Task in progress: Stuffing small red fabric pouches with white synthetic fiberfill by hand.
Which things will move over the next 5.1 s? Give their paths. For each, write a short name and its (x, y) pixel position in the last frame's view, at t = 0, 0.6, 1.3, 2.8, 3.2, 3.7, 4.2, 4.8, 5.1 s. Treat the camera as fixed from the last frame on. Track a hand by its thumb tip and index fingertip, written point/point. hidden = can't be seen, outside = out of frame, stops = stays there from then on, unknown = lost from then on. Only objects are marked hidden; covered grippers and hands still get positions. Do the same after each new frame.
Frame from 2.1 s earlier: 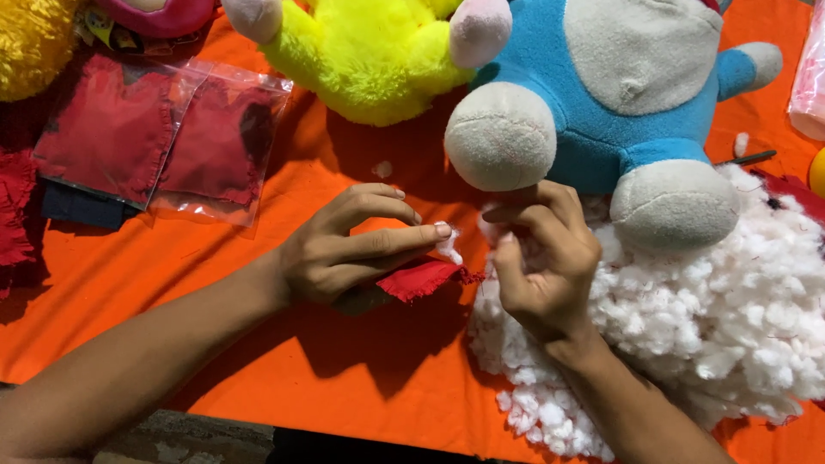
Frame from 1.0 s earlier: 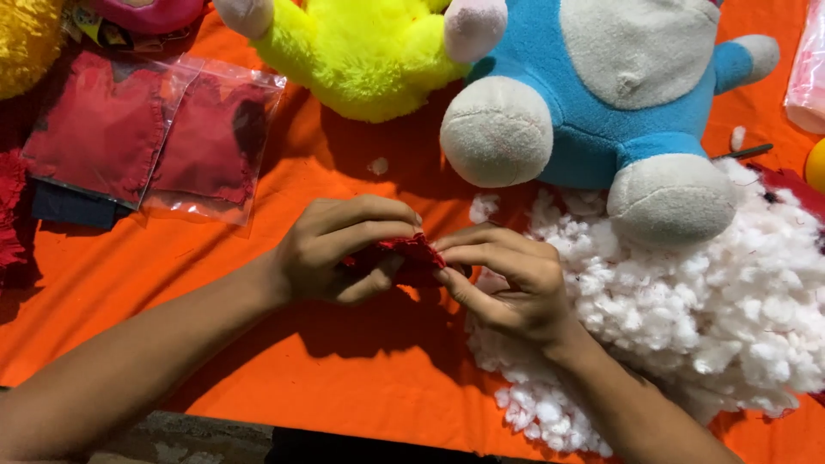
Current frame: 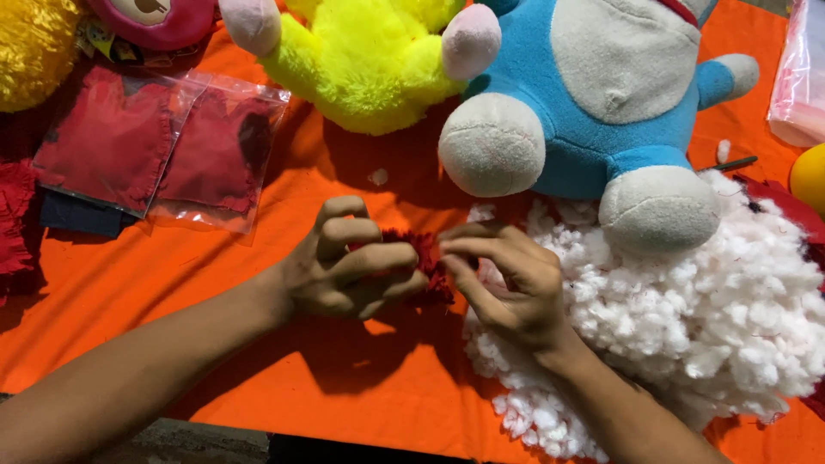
small red fabric pouch: (418, 258) (404, 248) (415, 269) (402, 262) (401, 262) (419, 287) (418, 279) (425, 286) (426, 283)
left hand: (423, 271)/(407, 267) (426, 258)/(402, 262) (426, 301)/(429, 308) (407, 259)/(410, 223) (420, 259)/(418, 211) (430, 290)/(434, 274) (424, 276)/(428, 214) (426, 274)/(421, 274) (424, 271)/(429, 265)
right hand: (447, 254)/(443, 246) (453, 264)/(468, 215) (431, 295)/(416, 233) (438, 261)/(428, 256) (438, 267)/(422, 275) (406, 323)/(433, 317) (400, 309)/(426, 310) (405, 325)/(428, 319) (408, 312)/(428, 312)

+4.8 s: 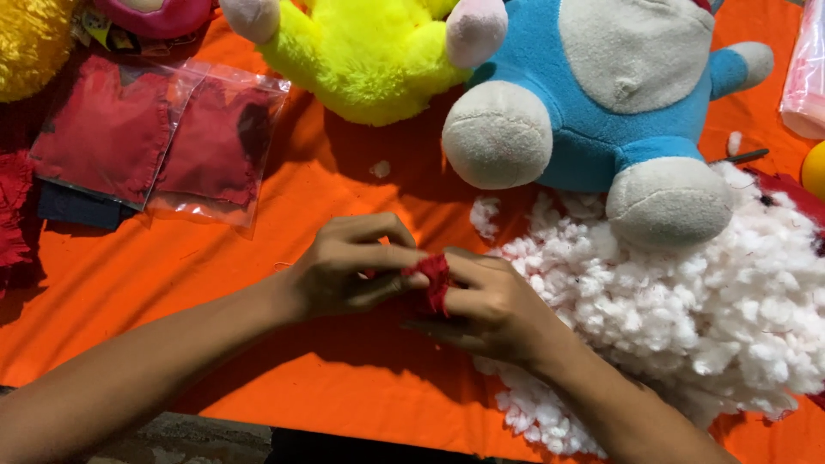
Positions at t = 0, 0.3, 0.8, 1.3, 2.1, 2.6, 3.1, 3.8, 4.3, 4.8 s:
small red fabric pouch: (428, 280) (429, 277) (426, 262) (421, 270) (410, 218) (436, 269) (422, 246) (405, 244) (397, 224) (406, 241)
white fiberfill tuft: (485, 217) (485, 217) (485, 217) (485, 217) (478, 206) (458, 225) (460, 227) (463, 232) (438, 216) (416, 203)
left hand: (429, 267)/(424, 268) (427, 265)/(432, 258) (422, 250)/(431, 243) (428, 265)/(435, 257) (393, 200)/(387, 182) (425, 263)/(432, 254) (411, 245)/(414, 237) (398, 230)/(394, 227) (391, 209)/(393, 211) (406, 227)/(409, 219)
right hand: (408, 319)/(431, 314) (411, 306)/(431, 306) (410, 297)/(443, 298) (423, 311)/(446, 307) (473, 202)/(470, 201) (465, 239)/(461, 234) (453, 246)/(449, 249) (464, 234)/(466, 240) (498, 238)/(478, 221) (445, 259)/(433, 249)

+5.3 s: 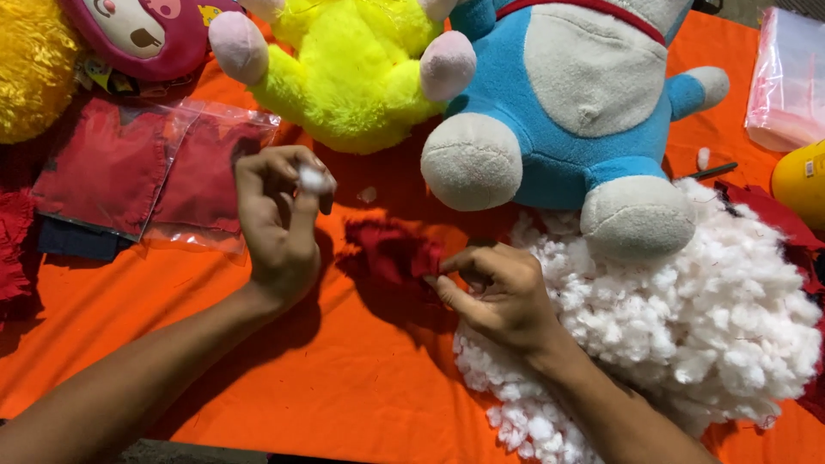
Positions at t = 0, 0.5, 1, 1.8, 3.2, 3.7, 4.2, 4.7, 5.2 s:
small red fabric pouch: (394, 255) (404, 235) (401, 226) (399, 229) (409, 243) (413, 262) (421, 256) (423, 262) (409, 264)
left hand: (318, 173)/(292, 182) (414, 278)/(411, 269) (404, 259)/(394, 265) (412, 268)/(410, 268) (410, 276)/(416, 281) (409, 304)/(419, 300) (406, 290)/(407, 285) (405, 287)/(405, 287) (398, 296)/(391, 292)
right hand: (437, 279)/(442, 273) (428, 281)/(429, 277) (472, 264)/(445, 243) (434, 279)/(436, 264) (432, 288)/(444, 260) (434, 292)/(439, 263) (424, 290)/(409, 293) (417, 299)/(404, 294) (425, 313)/(415, 301)

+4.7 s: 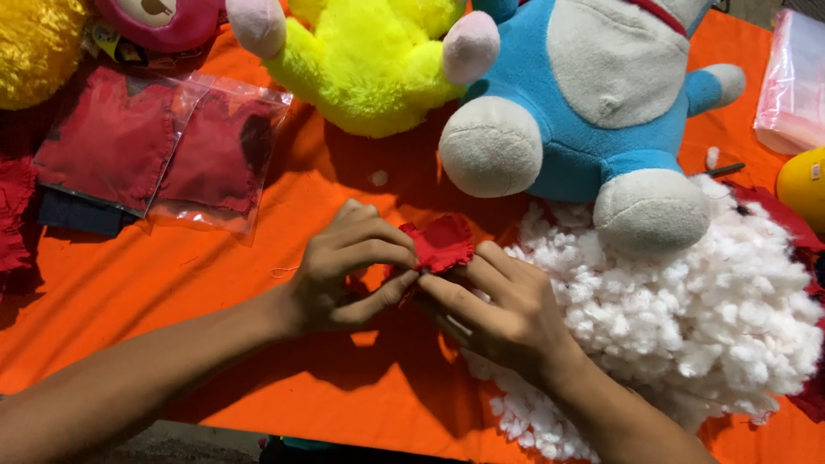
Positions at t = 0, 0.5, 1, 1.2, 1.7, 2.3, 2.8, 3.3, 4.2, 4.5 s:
small red fabric pouch: (437, 246) (422, 247) (421, 265) (427, 277) (411, 274) (410, 288) (408, 299) (415, 299) (411, 301) (407, 304)
left hand: (418, 270)/(417, 270) (410, 278)/(403, 275) (416, 281)/(409, 275) (419, 343)/(432, 272) (393, 285)/(425, 255) (413, 278)/(435, 269) (410, 292)/(442, 276) (405, 301)/(446, 276) (415, 306)/(446, 293) (410, 311)/(434, 291)
right hand: (430, 282)/(417, 277) (437, 297)/(427, 284) (430, 287)/(425, 279) (438, 283)/(444, 283) (444, 285)/(448, 262) (434, 282)/(433, 273) (463, 300)/(455, 304) (437, 296)/(451, 307) (402, 324)/(450, 311) (412, 367)/(439, 316)

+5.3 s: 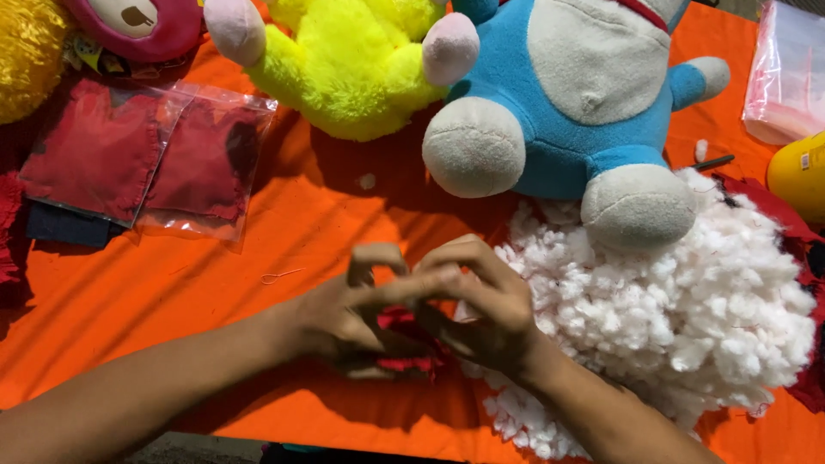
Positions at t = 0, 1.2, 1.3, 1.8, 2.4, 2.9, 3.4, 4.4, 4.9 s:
small red fabric pouch: (407, 338) (388, 274) (393, 275) (394, 299) (405, 303) (412, 306) (388, 315) (413, 283) (406, 286)
white fiberfill tuft: hidden (434, 278) (439, 277) (431, 286) (426, 275) (432, 287) (431, 297) (432, 288) hidden
left hand: (406, 375)/(429, 361) (401, 277)/(416, 255) (392, 280)/(415, 259) (365, 315)/(418, 274) (388, 242)/(405, 256) (413, 303)/(416, 283) (404, 293)/(405, 282) (399, 279)/(418, 260) (411, 284)/(420, 273)
right hand: (408, 287)/(413, 289) (432, 280)/(428, 269) (443, 282)/(451, 269) (430, 295)/(430, 279) (429, 291)/(427, 271) (436, 297)/(430, 276) (428, 299)/(416, 283) (424, 293)/(429, 274) (421, 297)/(422, 275)

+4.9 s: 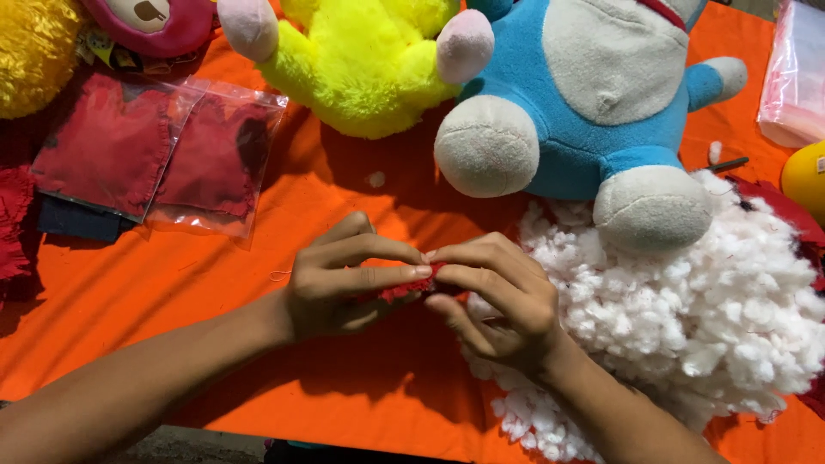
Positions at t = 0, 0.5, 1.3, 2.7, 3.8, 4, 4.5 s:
small red fabric pouch: (415, 285) (410, 304) (413, 313) (438, 262) (425, 279) (433, 269) (430, 287)
left hand: (419, 283)/(429, 272) (418, 291)/(425, 282) (410, 321)/(438, 305) (421, 268)/(412, 243) (424, 280)/(446, 258) (407, 262)/(419, 249) (425, 280)/(436, 270)
right hand: (431, 296)/(432, 274) (434, 295)/(425, 297) (414, 326)/(440, 322) (439, 287)/(454, 285) (417, 333)/(434, 324) (430, 309)/(447, 303) (421, 315)/(453, 323)

